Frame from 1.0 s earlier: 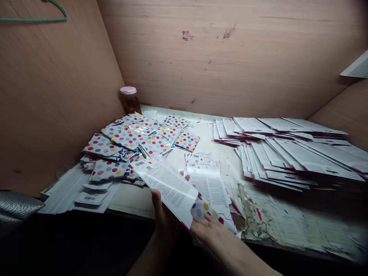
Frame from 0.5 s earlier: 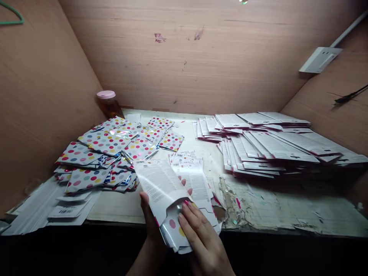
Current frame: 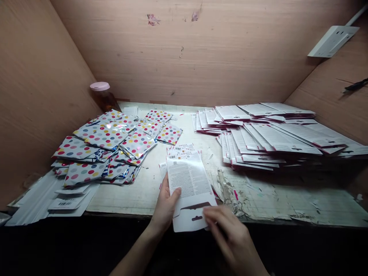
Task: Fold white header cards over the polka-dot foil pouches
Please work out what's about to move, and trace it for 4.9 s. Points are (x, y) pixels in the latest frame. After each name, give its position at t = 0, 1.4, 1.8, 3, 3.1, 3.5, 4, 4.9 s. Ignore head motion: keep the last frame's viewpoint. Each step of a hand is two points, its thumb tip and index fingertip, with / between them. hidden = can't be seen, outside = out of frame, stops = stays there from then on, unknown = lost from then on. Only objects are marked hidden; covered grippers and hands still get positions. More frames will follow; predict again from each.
white printed card sleeve: (190, 192) (191, 196) (186, 191) (187, 196) (185, 196) (188, 202) (238, 107) hidden
left hand: (181, 187)/(170, 169) (190, 245)/(191, 201) (182, 220)/(187, 217) unknown
right hand: (209, 222)/(200, 215) (216, 242)/(210, 248) (203, 216)/(198, 218) (193, 214)/(184, 201) (195, 212)/(185, 200) (194, 221)/(185, 212) (250, 112)/(246, 105) (182, 185)/(182, 168)

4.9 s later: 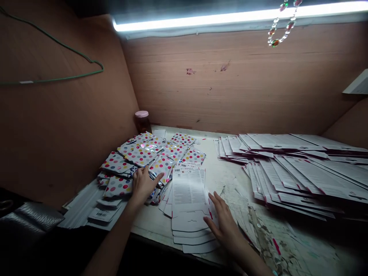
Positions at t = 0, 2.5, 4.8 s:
bunch of polka-dot foil pouches: hidden (232, 155) (237, 201)
white printed card sleeve: (189, 198) (189, 198) (171, 242)
left hand: (162, 174)/(148, 168) (222, 153)/(220, 150) unknown
right hand: (208, 216)/(209, 197) (260, 248)/(254, 236) outside/(199, 260)

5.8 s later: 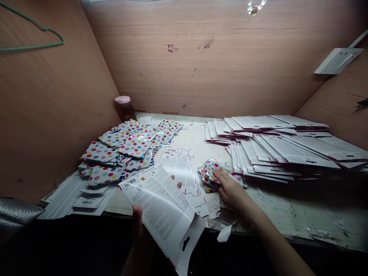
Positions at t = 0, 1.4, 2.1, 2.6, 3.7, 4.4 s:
white printed card sleeve: hidden (180, 215) (184, 201) (183, 202) (180, 193) (189, 194)

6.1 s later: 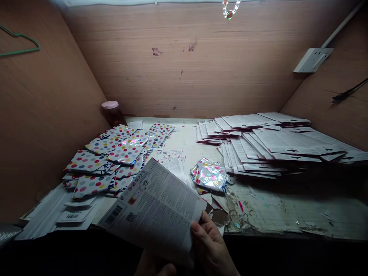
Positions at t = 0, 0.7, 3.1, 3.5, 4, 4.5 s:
white printed card sleeve: (154, 213) (132, 208) (190, 227) (178, 198) stops
left hand: (165, 251)/(165, 222) (106, 222)/(157, 187) (176, 235)/(203, 217) (173, 197)/(160, 180) (191, 233)/(183, 202) (189, 235)/(183, 202)
right hand: (198, 223)/(187, 209) (202, 183)/(199, 170) (178, 231)/(173, 225) (201, 220)/(192, 214) (190, 202)/(190, 205) (196, 245)/(196, 251)

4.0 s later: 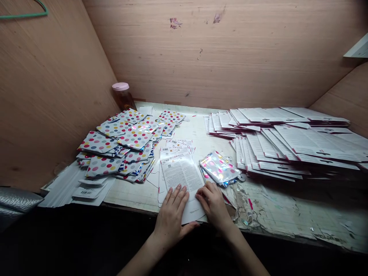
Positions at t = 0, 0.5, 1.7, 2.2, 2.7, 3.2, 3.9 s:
white printed card sleeve: (184, 186) (185, 186) (191, 197) (310, 140) hidden hidden hidden
white printed card sleeve: (174, 152) (174, 152) (174, 152) (176, 168) (170, 166) (203, 190) (185, 183)
left hand: (197, 223)/(190, 193) (194, 224)/(191, 193) (179, 240)/(195, 226) (172, 178)/(157, 167) (158, 170)/(151, 164) (192, 220)/(182, 207) (187, 215)/(176, 209)
right hand: (198, 193)/(198, 196) (202, 235)/(202, 241) (210, 226)/(198, 206) (329, 151)/(313, 143) (233, 208)/(225, 194) (217, 212)/(204, 201) (222, 217)/(206, 204)

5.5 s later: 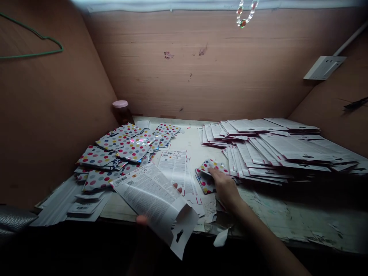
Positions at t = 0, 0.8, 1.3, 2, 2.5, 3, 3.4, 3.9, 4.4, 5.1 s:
white printed card sleeve: hidden hidden hidden (191, 203) (189, 203) (189, 200) (188, 197) (182, 203) (291, 145) hidden
polka-dot foil pouch: (213, 170) (198, 220) hidden hidden hidden hidden hidden hidden hidden hidden
white printed card sleeve: (174, 169) (174, 169) (174, 169) (174, 169) (174, 169) (174, 169) (174, 169) (174, 169) (172, 177) (181, 176)
right hand: (218, 180)/(208, 169) (210, 243)/(194, 224) unknown

